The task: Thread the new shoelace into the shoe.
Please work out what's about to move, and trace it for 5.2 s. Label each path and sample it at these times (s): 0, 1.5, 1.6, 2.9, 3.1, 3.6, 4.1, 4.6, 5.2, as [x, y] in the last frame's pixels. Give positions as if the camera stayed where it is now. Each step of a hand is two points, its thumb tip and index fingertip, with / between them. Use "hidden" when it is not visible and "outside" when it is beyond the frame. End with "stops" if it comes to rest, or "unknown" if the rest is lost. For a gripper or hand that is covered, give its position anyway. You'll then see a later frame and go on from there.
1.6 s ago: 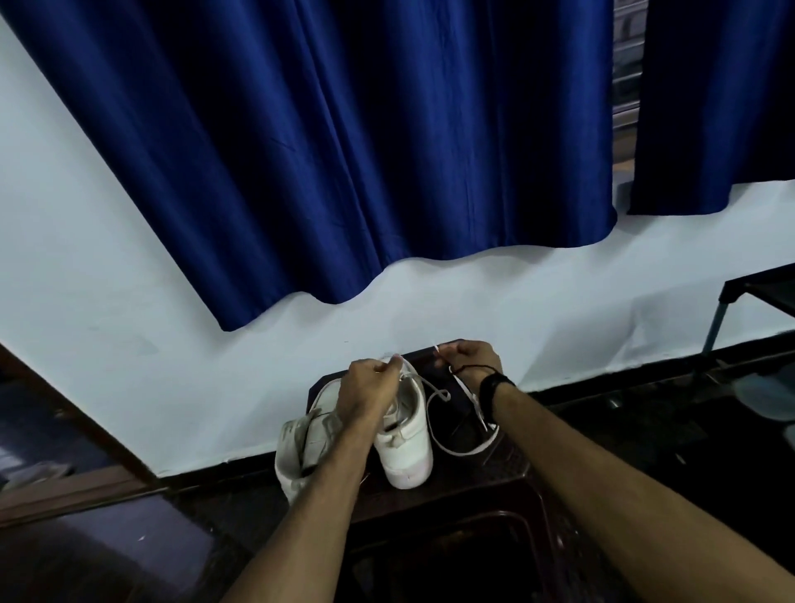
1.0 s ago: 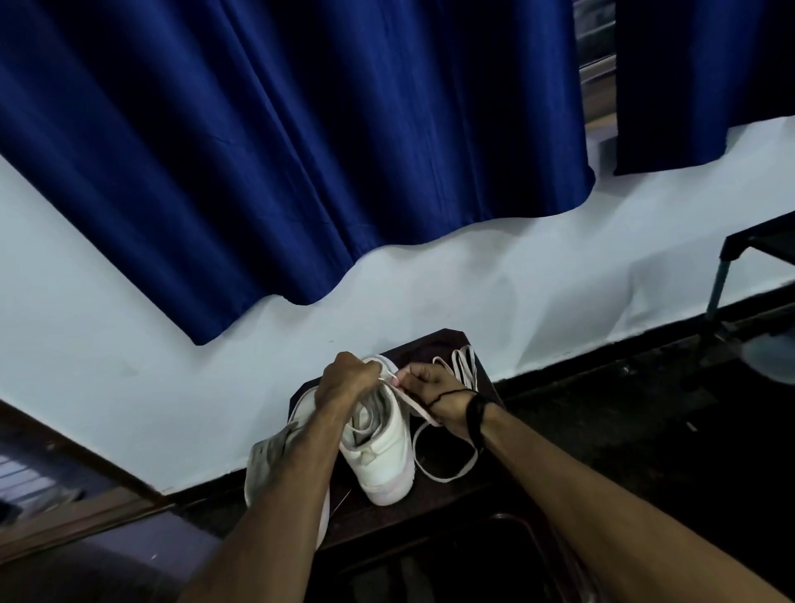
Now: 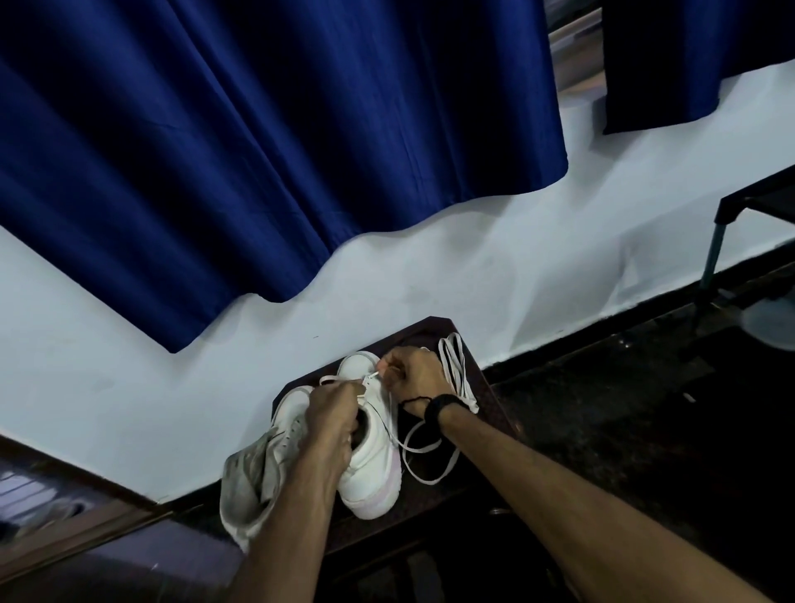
white sneaker: [368, 439] [343, 452] [338, 454] [305, 488] [299, 494] [286, 525] [286, 525] [286, 525] [327, 491]
white shoelace: [410, 433] [370, 382] [364, 382] [242, 330] [199, 308] [59, 256] [142, 274] [66, 356] [280, 596]
left hand: [363, 392]/[366, 391] [338, 374]/[340, 381] [331, 378]/[338, 385] [191, 292]/[179, 284] [139, 244]/[114, 233] outside outside outside [251, 462]/[268, 466]
right hand: [391, 374]/[380, 376] [343, 407]/[375, 396] [335, 414]/[373, 396] [354, 451]/[332, 423] [347, 434]/[335, 416] [301, 378]/[319, 334] [174, 194]/[145, 217] [289, 378]/[271, 342] [320, 450]/[360, 444]

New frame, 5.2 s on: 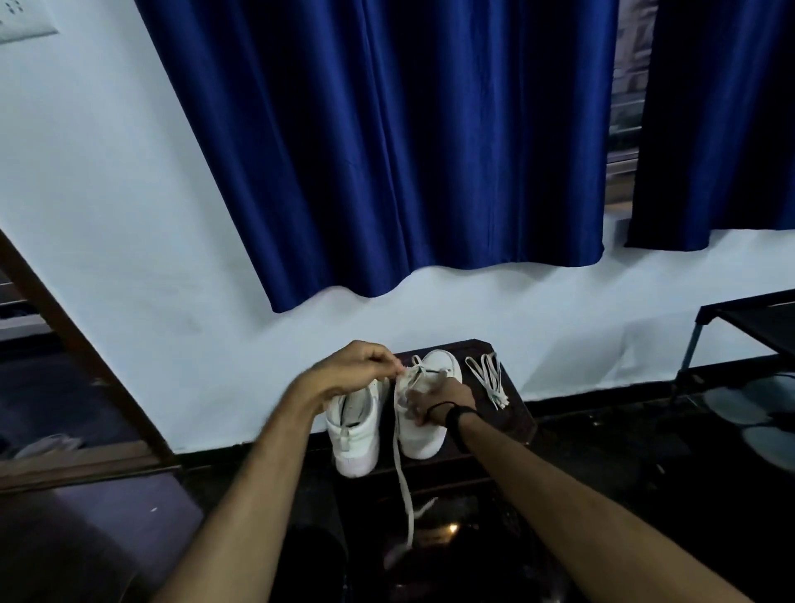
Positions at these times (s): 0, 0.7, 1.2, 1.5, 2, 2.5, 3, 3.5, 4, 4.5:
white sneaker: [425, 405] [433, 392] [438, 394] [439, 391] [436, 392] [433, 394] [431, 392] [423, 399] [431, 396] [424, 387]
white shoelace: [399, 448] [405, 439] [406, 439] [409, 432] [431, 440] [424, 419] [417, 397] [420, 369] [444, 357] [432, 364]
left hand: [399, 368]/[402, 376] [412, 364]/[411, 359] [419, 368]/[404, 362] [408, 354]/[409, 357] [436, 429]/[435, 437] [417, 363]/[415, 374] [374, 335]/[384, 351] [393, 353]/[360, 346] [403, 381]/[401, 374] [401, 390]/[397, 375]
right hand: [407, 392]/[427, 400] [423, 393]/[437, 402] [424, 392]/[435, 399] [423, 395]/[435, 401] [428, 369]/[429, 391] [437, 396]/[445, 396] [463, 390]/[464, 394] [448, 357]/[441, 372] [475, 333]/[465, 343] [439, 362]/[458, 359]

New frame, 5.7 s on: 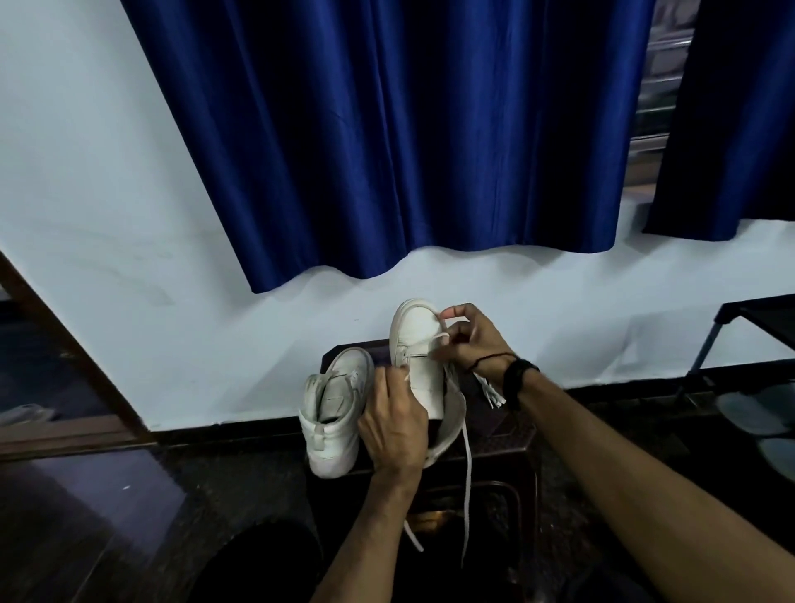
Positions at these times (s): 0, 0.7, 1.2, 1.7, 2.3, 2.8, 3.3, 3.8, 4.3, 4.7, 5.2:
white sneaker: [425, 379] [444, 376] [441, 372] [447, 377] [435, 379] [442, 377] [441, 378] [439, 375] [440, 375] [428, 388] [420, 388]
white shoelace: [435, 354] [448, 366] [457, 359] [465, 364] [463, 364] [459, 361] [451, 373] [460, 365] [479, 366] [505, 399] [459, 419]
left hand: [396, 375]/[398, 380] [423, 374]/[425, 365] [411, 381]/[425, 353] [411, 386]/[427, 359] [398, 392]/[412, 366] [410, 387]/[424, 366] [414, 386]/[425, 366] [415, 388]/[427, 366] [429, 393]/[431, 362] [416, 387]/[413, 359] [407, 387]/[405, 358]
right hand: [434, 352]/[439, 322] [467, 384]/[459, 390] [467, 363]/[470, 360] [464, 363]/[475, 374] [482, 359]/[479, 366] [470, 346]/[467, 335] [454, 364]/[436, 355] [467, 369]/[473, 340] [485, 375]/[499, 341] [543, 377]/[562, 432] [446, 381]/[457, 385]

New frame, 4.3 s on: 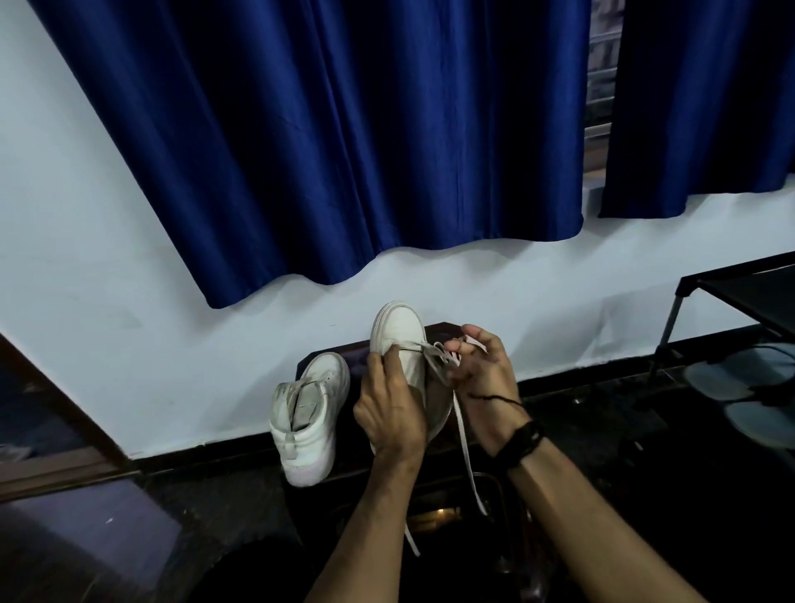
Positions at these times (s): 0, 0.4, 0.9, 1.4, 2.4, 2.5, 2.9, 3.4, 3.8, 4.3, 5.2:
white sneaker: [407, 370] [399, 385] [387, 386] [388, 379] [410, 376] [410, 376] [392, 384] [391, 381] [391, 386] [380, 382] [390, 380]
white shoelace: [441, 357] [464, 386] [427, 412] [410, 352] [426, 362] [422, 362] [403, 365] [398, 357] [397, 363] [392, 360] [404, 353]
left hand: [399, 390]/[398, 358] [386, 385]/[381, 357] [377, 385]/[373, 357] [382, 380]/[380, 350] [399, 379]/[399, 357] [389, 390]/[395, 359] [369, 397]/[373, 368] [372, 393]/[373, 367] [370, 394]/[370, 370] [378, 395]/[364, 370] [373, 377]/[372, 366]
right hand: [447, 365]/[459, 331] [497, 360]/[521, 413] [411, 375]/[423, 378] [429, 378]/[428, 370] [425, 354]/[436, 353] [422, 350]/[429, 350] [408, 352]/[407, 351] [406, 334]/[403, 339] [397, 343]/[404, 357] [406, 399]/[404, 388] [409, 354]/[406, 357]

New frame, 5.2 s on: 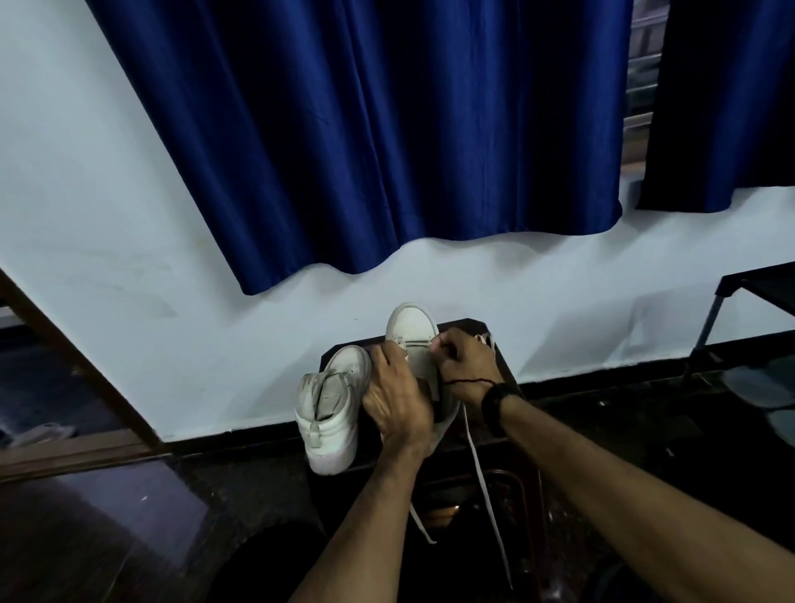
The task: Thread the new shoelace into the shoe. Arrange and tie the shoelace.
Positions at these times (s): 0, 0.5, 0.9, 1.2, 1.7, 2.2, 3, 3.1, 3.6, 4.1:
white sneaker: [416, 373] [405, 407] [405, 407] [405, 407] [405, 407] [405, 407] [405, 407] [405, 407] [418, 380] [415, 379]
white shoelace: [429, 348] [404, 331] [380, 261] [378, 201] [369, 168] [369, 130] [433, 430] [444, 414] [398, 393] [395, 409]
left hand: [397, 371]/[396, 359] [347, 250]/[351, 252] [310, 94]/[324, 81] outside outside outside [368, 295]/[362, 295] [383, 322]/[381, 319] [436, 354]/[435, 352] [429, 352]/[430, 349]
right hand: [433, 349]/[430, 351] [392, 251]/[394, 276] [366, 110]/[364, 148] outside/[361, 12] outside outside [423, 360]/[442, 361] [423, 373]/[437, 361] [434, 367]/[438, 374] [433, 373]/[433, 374]

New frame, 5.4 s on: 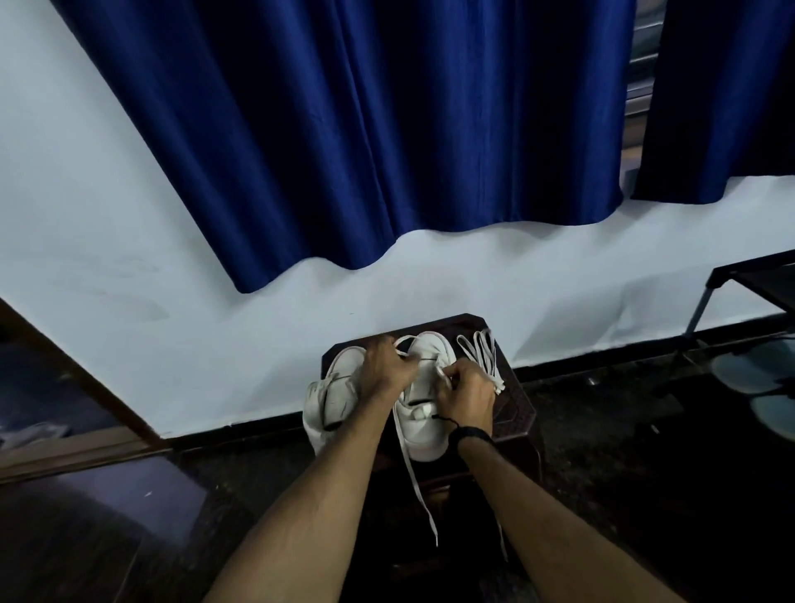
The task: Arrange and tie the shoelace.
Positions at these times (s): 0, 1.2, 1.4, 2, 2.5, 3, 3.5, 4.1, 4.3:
white sneaker: [425, 398] [412, 427] [403, 446] stops
white shoelace: [400, 404] [394, 383] [400, 369] [390, 278] [380, 214] [371, 174] [377, 165] [379, 168] [370, 162]
left hand: [418, 354]/[399, 347] [376, 350]/[369, 364] [364, 333]/[368, 348] [320, 137]/[323, 147] outside outside outside outside outside
right hand: [440, 377]/[443, 377] [435, 371]/[455, 381] [440, 353]/[431, 363] [419, 157]/[408, 171] outside outside outside outside outside

